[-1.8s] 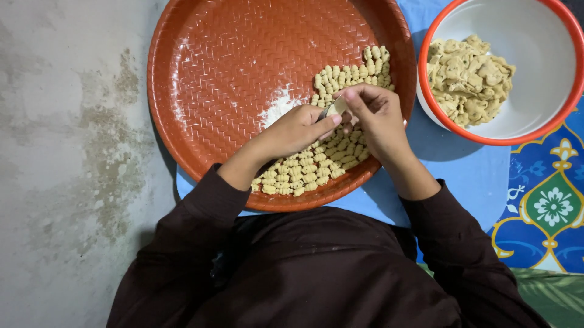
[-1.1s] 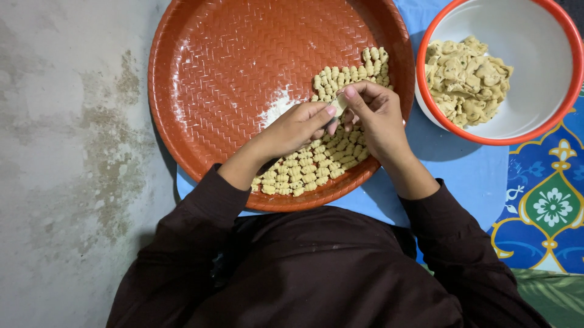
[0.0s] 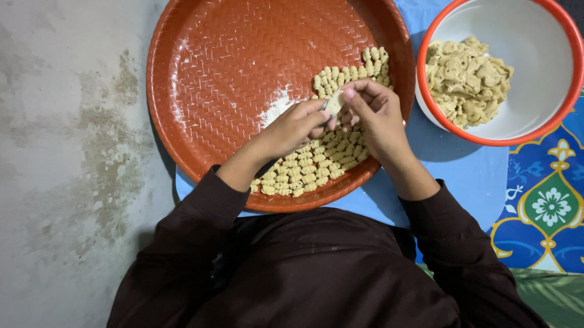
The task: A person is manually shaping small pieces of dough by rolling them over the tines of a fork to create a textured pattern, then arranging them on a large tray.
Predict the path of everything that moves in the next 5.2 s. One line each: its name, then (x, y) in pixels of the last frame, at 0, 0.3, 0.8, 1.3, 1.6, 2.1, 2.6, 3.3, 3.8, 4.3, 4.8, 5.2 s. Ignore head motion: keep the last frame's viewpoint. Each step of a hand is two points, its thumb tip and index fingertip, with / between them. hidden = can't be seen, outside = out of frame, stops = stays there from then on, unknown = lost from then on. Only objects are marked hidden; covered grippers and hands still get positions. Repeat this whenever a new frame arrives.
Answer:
left hand: (326, 111)/(331, 126) (333, 98)/(333, 127) (324, 105)/(327, 133) (335, 100)/(329, 129) (333, 111)/(325, 139) (334, 118)/(324, 141) (332, 117)/(321, 141) (329, 103)/(315, 137) (334, 112)/(313, 139) (336, 113)/(313, 141) (337, 115)/(314, 143) (335, 113)/(320, 141)
right hand: (345, 90)/(343, 89) (331, 104)/(336, 97) (327, 116)/(334, 103) (346, 91)/(337, 99) (341, 95)/(341, 110) (341, 95)/(340, 103) (348, 90)/(343, 105) (337, 104)/(338, 92) (337, 107)/(338, 95) (337, 101)/(338, 91) (336, 102)/(338, 103) (340, 98)/(340, 104)

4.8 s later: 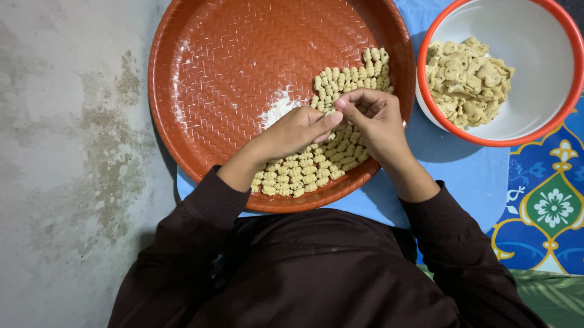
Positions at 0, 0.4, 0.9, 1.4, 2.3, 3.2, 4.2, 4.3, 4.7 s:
small dough piece: (332, 112) (334, 112) (335, 113) (333, 114) (339, 96) stops
left hand: (337, 117)/(314, 144) (334, 115)/(319, 142) (333, 120)/(327, 142) (330, 122)/(325, 142) (321, 87)/(325, 134) (326, 85)/(329, 134) (321, 88)/(328, 134) (324, 79)/(332, 133) (320, 89)/(326, 136)
right hand: (336, 103)/(338, 105) (340, 100)/(340, 105) (342, 97)/(342, 105) (341, 98)/(341, 105) (328, 111)/(332, 105) (341, 98)/(340, 99) (344, 92)/(339, 92) (336, 102)/(341, 95) (342, 93)/(343, 89)

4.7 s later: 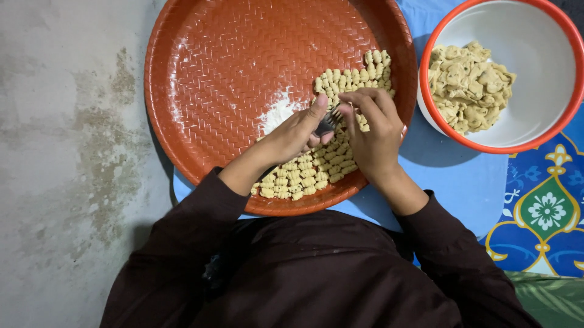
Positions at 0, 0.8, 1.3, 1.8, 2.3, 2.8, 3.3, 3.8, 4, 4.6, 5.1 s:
metal fork: (299, 146) (302, 146) (275, 107) (280, 114) (281, 117) (288, 121) (291, 126) (293, 127) (294, 132) (292, 144) (291, 145)
small dough piece: (343, 105) (339, 104) (355, 28) (363, 64) (360, 59) stops
small dough piece: hidden hidden hidden hidden hidden (489, 85) (517, 44) (508, 36) (448, 49) (327, 102) hidden
left hand: (320, 95)/(325, 141) (325, 103)/(321, 148) (260, 58)/(287, 92) (271, 65)/(295, 99) (277, 67)/(298, 101) (294, 71)/(305, 105) (300, 78)/(309, 113) (305, 82)/(313, 116) (308, 84)/(315, 121) (310, 89)/(321, 124) (318, 111)/(323, 126)
right hand: (342, 99)/(342, 95) (334, 108)/(330, 92) (351, 31)/(350, 29) (364, 54)/(355, 51) (373, 36)/(366, 36) (484, 92)/(495, 81) (529, 33)/(532, 23) (524, 27)/(513, 23) (448, 46)/(441, 47) (331, 103)/(322, 99) (335, 105)/(325, 110)

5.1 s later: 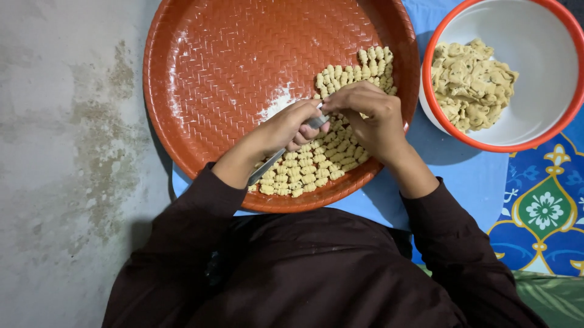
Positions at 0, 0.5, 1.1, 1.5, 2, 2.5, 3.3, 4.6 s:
metal fork: (292, 143) (293, 141) (292, 135) (298, 132) (303, 133) stops
small dough piece: hidden hidden (338, 100) (342, 103) (338, 109) (338, 107) (339, 103) (340, 114)
left hand: (319, 109)/(324, 124) (316, 113)/(324, 123) (324, 106)/(330, 123) (327, 114)/(322, 137) (329, 115)/(323, 137) (336, 116)/(322, 141) (325, 113)/(326, 137) (330, 121)/(316, 143)
right hand: (336, 103)/(327, 108) (335, 109)/(325, 110) (323, 109)/(334, 69) (328, 112)/(333, 97) (334, 103)/(335, 101) (332, 100)/(335, 104) (323, 118)/(329, 96) (340, 102)/(341, 97)

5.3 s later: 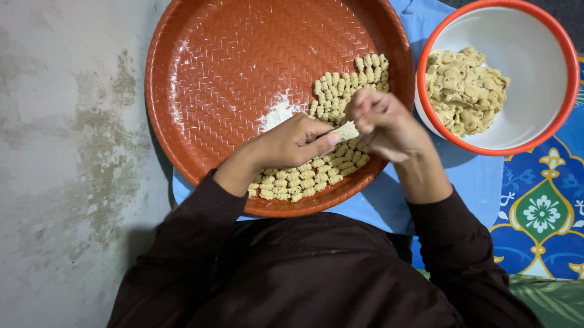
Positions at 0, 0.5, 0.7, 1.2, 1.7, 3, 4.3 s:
small dough piece: (345, 132) (341, 122) (343, 118) (343, 123) (343, 118) (338, 131) (335, 108)
left hand: (336, 140)/(315, 155) (330, 131)/(326, 149) (334, 128)/(330, 145) (335, 134)/(331, 148) (334, 123)/(323, 149) (330, 136)/(320, 155) (283, 84)/(329, 130)
right hand: (361, 103)/(360, 106) (490, 73)/(505, 56) (369, 121)/(378, 87) (342, 112)/(344, 116) (353, 110)/(350, 95) (348, 134)/(343, 119) (331, 114)/(330, 116)

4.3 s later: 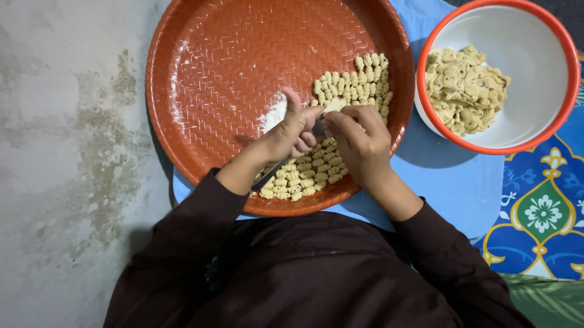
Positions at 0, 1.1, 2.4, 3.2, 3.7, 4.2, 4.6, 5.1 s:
metal fork: (294, 150) (296, 151) (295, 150) (290, 126) stops
small dough piece: (334, 108) (336, 107) (338, 110) (350, 55) (348, 63) (354, 63) stops
small lump of dough: hidden hidden hidden hidden hidden hidden (436, 80) (450, 63)
left hand: (282, 83)/(328, 130) (317, 138)/(337, 112) (316, 140)/(336, 129) (309, 111)/(314, 107) (312, 111)/(315, 110) (316, 114)/(321, 112) stops
right hand: (330, 113)/(329, 115) (342, 103)/(339, 99) (335, 105)/(334, 100) (345, 55)/(342, 50) (343, 59)/(347, 56) (458, 74)/(445, 56) (439, 92)/(437, 75) (452, 62)/(445, 55)

